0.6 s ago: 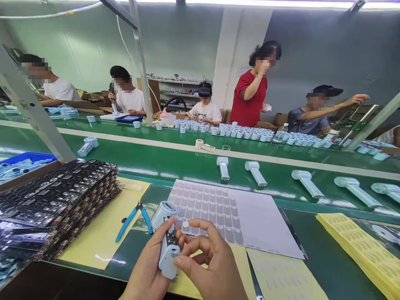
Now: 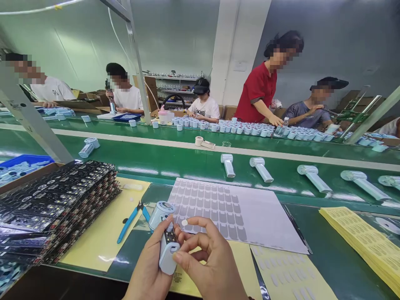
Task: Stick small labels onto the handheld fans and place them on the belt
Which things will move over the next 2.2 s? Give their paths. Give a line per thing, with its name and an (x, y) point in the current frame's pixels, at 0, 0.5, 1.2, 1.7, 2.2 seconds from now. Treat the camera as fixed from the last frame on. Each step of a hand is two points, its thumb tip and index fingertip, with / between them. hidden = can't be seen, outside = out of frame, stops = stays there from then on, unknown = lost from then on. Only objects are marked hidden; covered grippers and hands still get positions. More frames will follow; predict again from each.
light blue handheld fan: (166, 239) (167, 236) (154, 245) (158, 252) (174, 238)
left hand: (175, 218)/(172, 222) (177, 218)/(173, 224) (167, 244)/(168, 234) (175, 248)/(176, 238) (172, 223)/(172, 217)
right hand: (177, 258)/(184, 226) (173, 262)/(181, 226) (183, 271)/(181, 276) (185, 264)/(188, 271) (177, 258)/(179, 262)

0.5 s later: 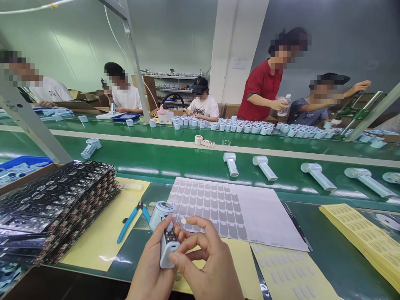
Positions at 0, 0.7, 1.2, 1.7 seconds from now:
light blue handheld fan: (166, 236) (154, 245) (157, 252) (174, 237)
left hand: (177, 217)/(172, 223) (167, 243)/(168, 233) (175, 248)/(176, 238) (172, 222)/(172, 216)
right hand: (172, 261)/(180, 225) (183, 270)/(181, 276) (185, 263)/(188, 270) (177, 257)/(179, 261)

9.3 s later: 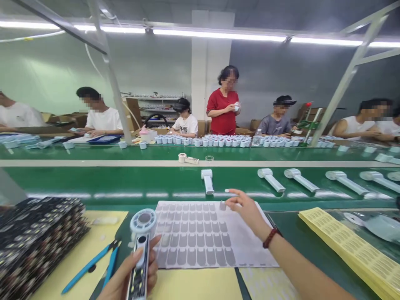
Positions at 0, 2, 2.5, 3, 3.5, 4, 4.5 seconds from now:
light blue handheld fan: (141, 253) outside outside outside (155, 273) (159, 263) (166, 198)
left hand: (147, 249)/(152, 235) (140, 287)/(134, 293) unknown
right hand: (226, 202)/(226, 193) (160, 274)/(161, 278) (162, 275)/(157, 280) (155, 291)/(161, 297) outside (165, 286)/(167, 294) (235, 233)/(227, 218)

